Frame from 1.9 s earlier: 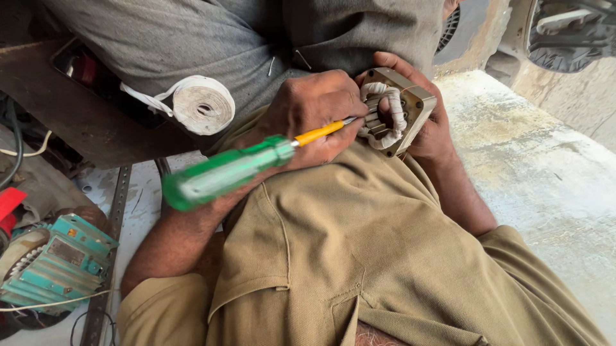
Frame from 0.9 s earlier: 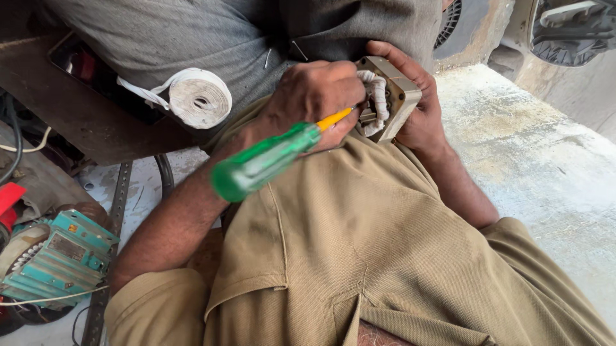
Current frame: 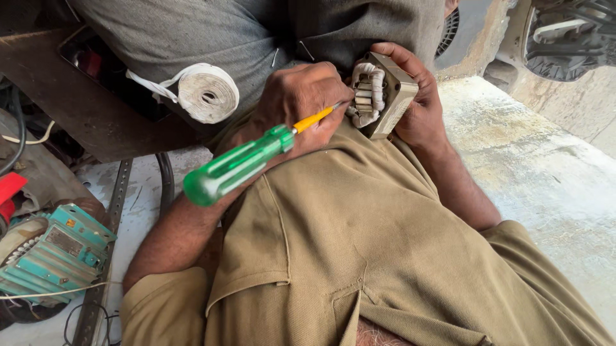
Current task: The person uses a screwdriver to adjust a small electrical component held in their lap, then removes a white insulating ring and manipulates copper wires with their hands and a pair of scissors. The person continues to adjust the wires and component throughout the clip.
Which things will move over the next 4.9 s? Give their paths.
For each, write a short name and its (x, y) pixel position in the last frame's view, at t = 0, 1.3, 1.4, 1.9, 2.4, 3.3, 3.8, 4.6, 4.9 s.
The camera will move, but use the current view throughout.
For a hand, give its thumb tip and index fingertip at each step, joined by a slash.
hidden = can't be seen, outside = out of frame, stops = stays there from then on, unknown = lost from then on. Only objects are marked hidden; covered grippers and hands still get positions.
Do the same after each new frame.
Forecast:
green-handled screwdriver with yellow shaft: (279, 139) (231, 140) (237, 130) (288, 113) (296, 128) (225, 101) (260, 117) (297, 121) (289, 134)
square metal motor stator with white-taped coils: (382, 95) (411, 88) (408, 77) (397, 96) (388, 94) (391, 92) (391, 94) (393, 90) (397, 98)
left hand: (346, 107)/(342, 97) (359, 108)/(360, 98) (360, 102)/(360, 91) (372, 95)/(367, 91) (356, 101)/(343, 100) (352, 86)/(343, 84) (360, 93)/(356, 86) (361, 96)/(357, 89) (365, 103)/(358, 95)
right hand: (373, 81)/(371, 40) (405, 82)/(413, 37) (407, 81)/(419, 36) (403, 75)/(397, 51) (388, 69)/(383, 44) (394, 75)/(395, 51) (397, 76)/(393, 51) (394, 67)/(392, 42) (403, 96)/(400, 46)

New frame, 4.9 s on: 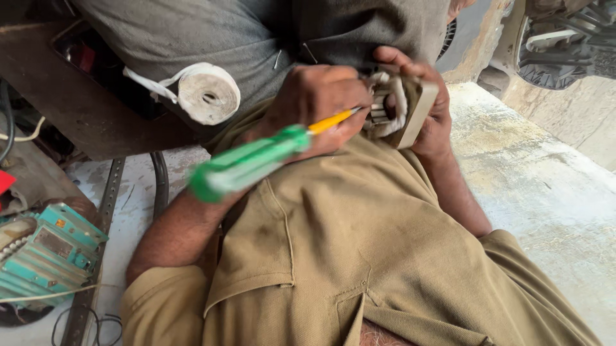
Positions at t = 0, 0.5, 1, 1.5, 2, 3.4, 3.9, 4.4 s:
green-handled screwdriver with yellow shaft: (294, 139) (283, 137) (317, 135) (308, 126) (292, 119) (278, 104) (170, 149) (204, 122)
square metal motor stator with white-taped coils: (400, 107) (406, 114) (401, 110) (390, 106) (384, 104) (365, 92) (406, 80) (388, 93)
left hand: (369, 110)/(363, 103) (369, 120)/(367, 110) (378, 115)/(366, 110) (363, 102)/(351, 107) (358, 104)/(349, 103) (359, 103)/(359, 98) (317, 106)/(305, 101) (341, 97)/(337, 90)
right hand: (406, 105)/(406, 56) (396, 104)/(392, 67) (388, 98)/(388, 59) (376, 97)/(377, 61) (377, 95)/(376, 61) (363, 93)/(362, 50) (420, 61)/(397, 34) (378, 86)/(372, 50)

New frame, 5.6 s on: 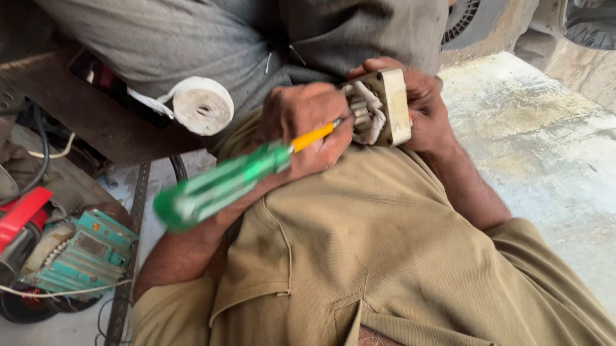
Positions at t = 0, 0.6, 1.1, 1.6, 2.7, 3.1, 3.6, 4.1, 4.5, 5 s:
green-handled screwdriver with yellow shaft: (274, 157) (264, 151) (251, 133) (322, 132) (315, 121) (279, 131) (276, 126) (273, 111) (327, 107) (285, 74)
square metal motor stator with white-taped coils: (378, 109) (384, 104) (391, 100) (391, 101) (391, 109) (382, 110) (386, 100) (394, 88) (394, 89) (395, 73)
left hand: (349, 115)/(341, 116) (348, 114)/(339, 112) (355, 111)/(347, 105) (363, 108)/(353, 109) (353, 110)/(340, 113) (344, 111)/(334, 114) (351, 105)/(340, 107) (363, 97)/(353, 96) (361, 93)/(360, 91) (364, 82)/(349, 81)
right hand: (374, 110)/(370, 67) (378, 108)/(379, 62) (384, 95)/(384, 51) (374, 105)/(378, 57) (374, 107)/(373, 62) (370, 102)/(366, 65) (377, 89)/(375, 47) (384, 81)/(379, 42) (373, 79)/(367, 38) (380, 70)/(369, 35)

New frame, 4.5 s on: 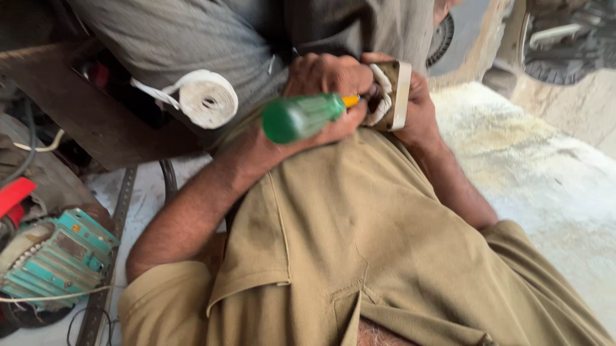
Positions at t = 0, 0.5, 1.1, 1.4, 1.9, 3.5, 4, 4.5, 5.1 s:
green-handled screwdriver with yellow shaft: (327, 108) (290, 73) (287, 102) (313, 101) (283, 80) hidden hidden hidden hidden
square metal motor stator with white-taped coils: (387, 96) (389, 81) (398, 77) (397, 76) (400, 58) (411, 52) (407, 63) (391, 76) (390, 77)
left hand: (359, 95)/(358, 93) (363, 85)/(350, 82) (376, 77)/(376, 66) (384, 69)/(385, 62) (374, 53)/(367, 49) unknown
right hand: (368, 85)/(363, 49) (375, 76)/(365, 47) (393, 62)/(374, 49) (388, 51)/(379, 40) (393, 42)/(373, 41) (404, 18)/outside (403, 45)/(388, 14) (398, 57)/(377, 39) (391, 62)/(373, 46)

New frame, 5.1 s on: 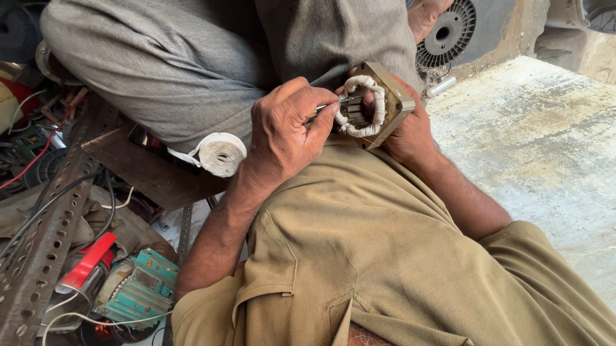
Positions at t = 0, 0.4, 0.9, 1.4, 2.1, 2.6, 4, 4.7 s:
square metal motor stator with white-taped coils: (373, 106) (373, 105) (372, 105) (374, 105) (374, 97) (381, 93) (379, 124) (366, 122)
left hand: (333, 104)/(327, 101) (332, 102)/(329, 100) (330, 103)/(332, 99) (328, 109)/(334, 97) (337, 100)/(333, 107) (333, 96)/(323, 114) (341, 133)/(337, 132) (331, 131)/(325, 139)
right hand: (369, 94)/(353, 79) (371, 92)/(356, 82) (370, 95)/(363, 77) (375, 100)/(385, 73) (369, 89)/(361, 72) (376, 87)/(374, 77) (369, 109)/(356, 79) (360, 108)/(346, 87)

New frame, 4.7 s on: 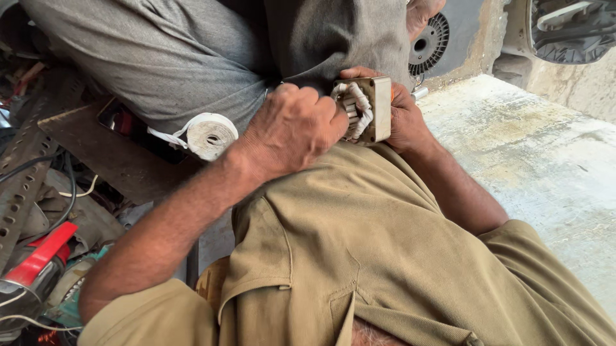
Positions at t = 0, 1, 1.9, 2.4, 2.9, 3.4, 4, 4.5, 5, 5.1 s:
square metal motor stator with white-taped coils: (363, 110) (380, 127) (375, 113) (380, 106) (377, 106) (379, 112) (378, 115) (376, 123) (380, 128) (378, 128)
left hand: (329, 116)/(322, 124) (327, 140)/(329, 130) (338, 111)/(336, 116) (339, 107)/(332, 117) (334, 108)/(335, 111) (341, 117)/(336, 119) (349, 109)/(345, 118) (333, 117)/(326, 131) (349, 126)/(345, 129) (344, 126)/(340, 134)
right hand: (358, 96)/(346, 73) (373, 131)/(356, 103) (368, 109)/(353, 72) (361, 123)/(360, 78) (359, 106)/(355, 68) (362, 102)/(359, 68) (358, 122)/(353, 71) (383, 129)/(363, 76) (362, 128)/(355, 81) (362, 124)/(354, 80)

